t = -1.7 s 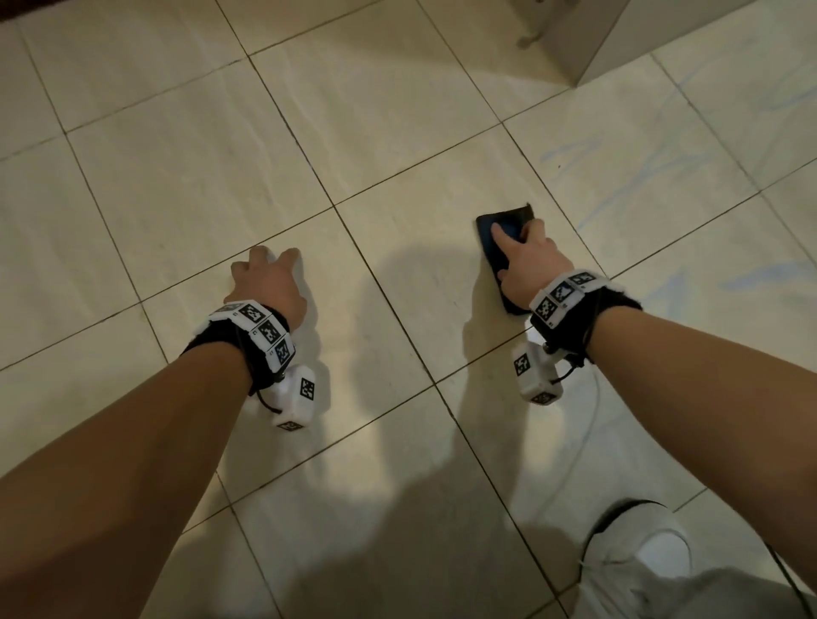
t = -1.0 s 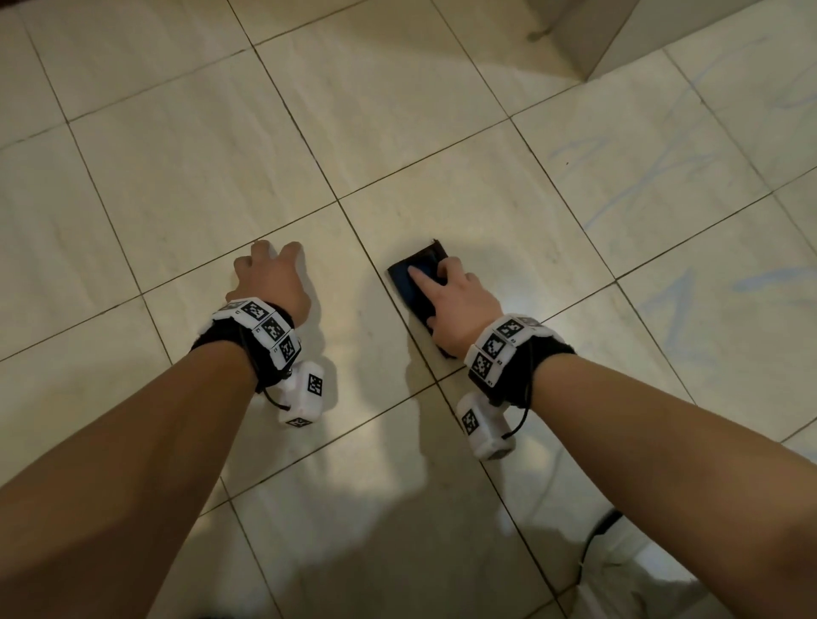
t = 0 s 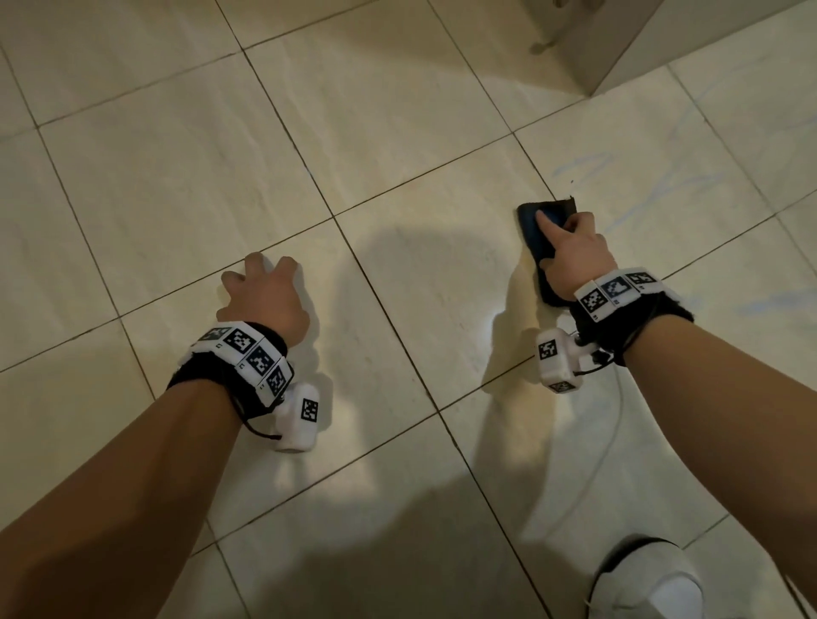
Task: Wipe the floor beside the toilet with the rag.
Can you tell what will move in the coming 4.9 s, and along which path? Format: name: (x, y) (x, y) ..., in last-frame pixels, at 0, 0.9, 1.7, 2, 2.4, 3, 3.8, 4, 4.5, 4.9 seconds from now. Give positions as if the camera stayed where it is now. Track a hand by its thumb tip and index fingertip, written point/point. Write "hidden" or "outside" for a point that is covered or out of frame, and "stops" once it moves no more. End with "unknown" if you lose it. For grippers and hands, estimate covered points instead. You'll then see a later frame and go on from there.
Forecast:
dark blue rag: (546, 240) (389, 206) (425, 323) (471, 308) (549, 268) (510, 222) (450, 249) (514, 237) (534, 211) (580, 158)
left hand: (294, 313)/(292, 276) (295, 316)/(295, 280) (299, 314)/(290, 276) (298, 314)/(290, 272) (296, 315)/(290, 275) (302, 312)/(294, 277) (301, 311)/(291, 268) (301, 310)/(290, 266) (277, 335)/(251, 301) (437, 229)/(415, 198)
right hand: (546, 256)/(542, 213) (404, 233)/(376, 193) (431, 351)/(412, 298) (478, 335)/(460, 282) (550, 288)/(546, 241) (515, 240)/(502, 197) (467, 277)/(436, 239) (530, 263)/(504, 221) (558, 233)/(525, 196) (600, 186)/(573, 134)

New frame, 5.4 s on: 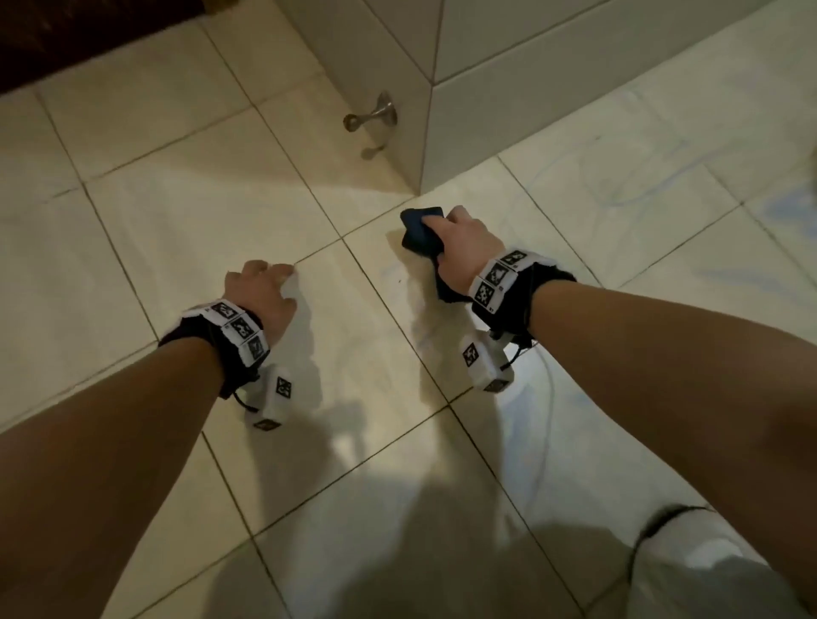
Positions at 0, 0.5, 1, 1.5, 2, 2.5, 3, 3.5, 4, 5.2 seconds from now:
dark blue rag: (428, 244) (392, 271) (377, 280) (475, 223) (398, 247) (376, 244) (397, 308) (420, 333) (512, 279) (473, 289)
left hand: (290, 297)/(290, 269) (307, 298)/(302, 265) (310, 293)/(302, 260) (312, 292)/(302, 258) (311, 294)/(302, 259) (310, 297)/(305, 263) (310, 297)/(303, 263) (309, 300)/(306, 275) stops
right hand: (441, 254)/(423, 221) (399, 287)/(386, 259) (386, 293)/(361, 266) (478, 227)/(466, 200) (401, 259)/(383, 227) (382, 258)/(358, 223) (401, 330)/(380, 285) (427, 359)/(408, 312) (514, 297)/(505, 253) (476, 310)/(464, 266)

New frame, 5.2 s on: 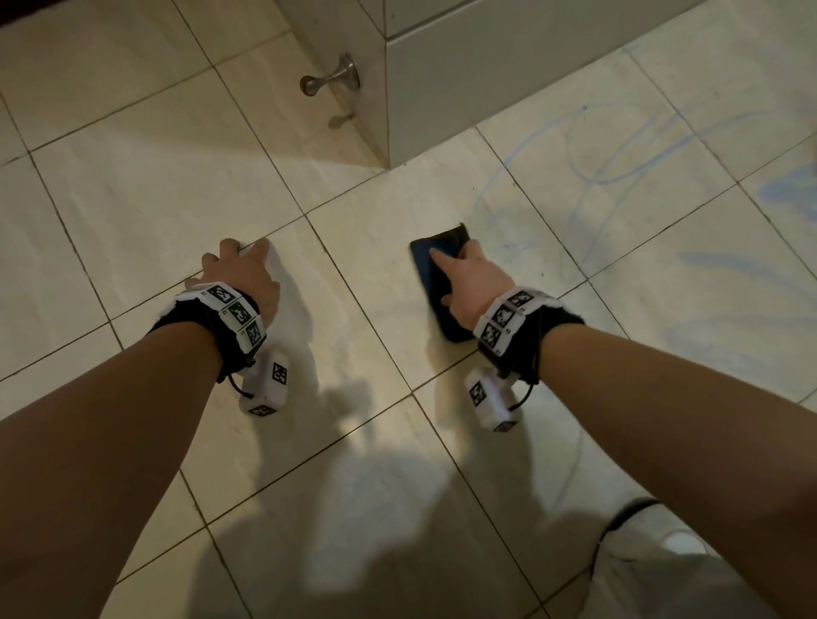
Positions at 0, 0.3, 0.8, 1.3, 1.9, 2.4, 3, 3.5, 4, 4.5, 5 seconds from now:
dark blue rag: (442, 273) (521, 253) (533, 253) (500, 205) (408, 231) (450, 238) (478, 168) (396, 205) (414, 277) (484, 267) (527, 240)
left hand: (268, 286)/(265, 252) (265, 287)/(266, 257) (337, 265)/(325, 223) (349, 268)/(337, 223) (348, 268)/(338, 227) (348, 267)/(336, 221) stops
right hand: (445, 295)/(433, 248) (522, 273)/(515, 227) (526, 260)/(526, 226) (495, 209)/(494, 178) (414, 260)/(394, 219) (449, 251)/(439, 215) (473, 174)/(469, 143) (402, 230)/(384, 190) (422, 303)/(404, 257) (485, 287)/(471, 242) (527, 251)/(516, 210)

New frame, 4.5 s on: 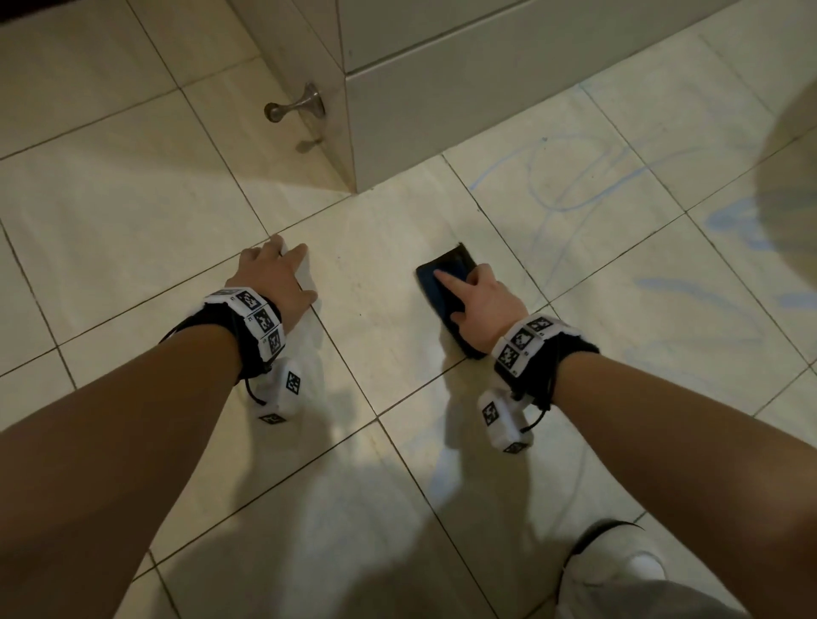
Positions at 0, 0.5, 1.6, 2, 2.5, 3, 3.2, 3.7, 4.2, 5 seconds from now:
dark blue rag: (451, 291) (492, 265) (384, 289) (412, 265) (504, 192) (682, 98) (704, 111) (671, 169) (646, 172) (598, 185)
left hand: (315, 289)/(299, 242) (313, 289)/(301, 243) (313, 292)/(303, 243) (314, 293)/(303, 246) (367, 228)/(342, 194) (529, 144)/(512, 109) (550, 156)/(531, 122) (515, 210)/(490, 180) (465, 222)/(444, 184) (451, 232)/(429, 191)
right hand: (451, 310)/(437, 266) (493, 274)/(482, 235) (394, 324)/(371, 276) (430, 298)/(401, 259) (513, 176)/(488, 145) (701, 72)/(682, 35) (730, 85)/(701, 61) (683, 149)/(658, 121) (661, 159)/(642, 131) (599, 194)/(589, 168)

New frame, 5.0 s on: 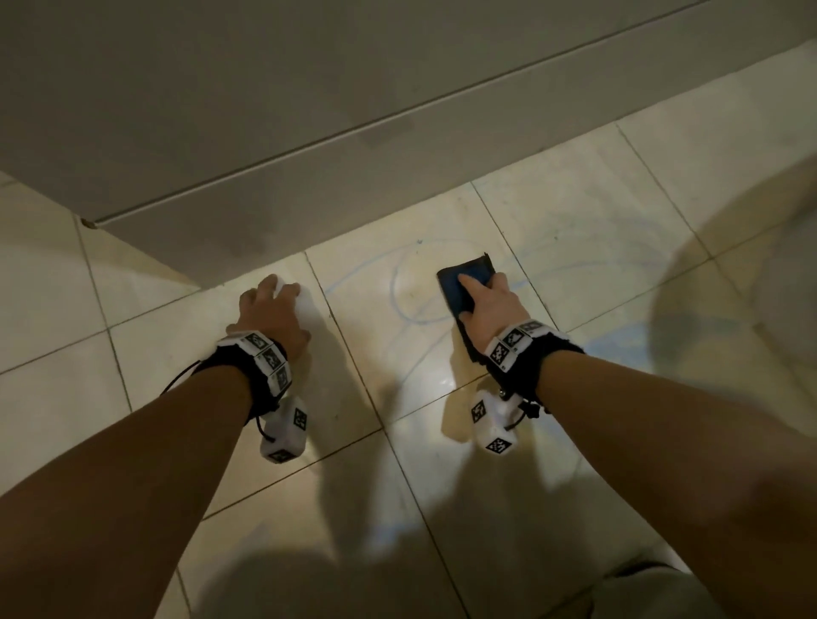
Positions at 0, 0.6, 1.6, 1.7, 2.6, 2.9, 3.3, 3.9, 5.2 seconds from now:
dark blue rag: (467, 296) (496, 284) (480, 250) (469, 247) (342, 264) (340, 280) (363, 338) (346, 295) (370, 349)
right hand: (464, 307)/(462, 275) (506, 282)/(495, 255) (483, 254)/(489, 226) (473, 251)/(478, 224) (346, 272)/(330, 250) (343, 287)/(323, 266) (370, 352)/(349, 325) (353, 305)/(338, 274) (383, 396)/(363, 334)

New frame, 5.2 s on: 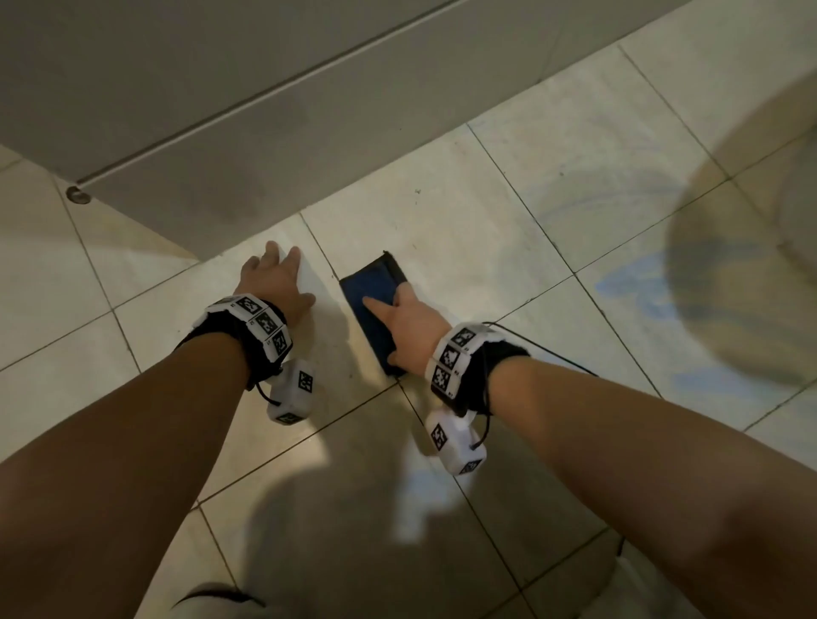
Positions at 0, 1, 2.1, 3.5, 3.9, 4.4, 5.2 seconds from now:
dark blue rag: (378, 305) (497, 241) (394, 297) (547, 174) (631, 172) (523, 221) (650, 169)
left hand: (310, 295)/(290, 248) (310, 297)/(290, 253) (301, 305)/(292, 249) (414, 249)/(398, 204) (413, 250)/(399, 206) (420, 255)/(406, 214) (456, 229)/(446, 184)
right hand: (395, 351)/(369, 292) (492, 285)/(491, 221) (418, 355)/(391, 289) (544, 190)/(541, 158) (621, 193)/(625, 156) (524, 267)/(511, 214) (647, 187)/(650, 152)

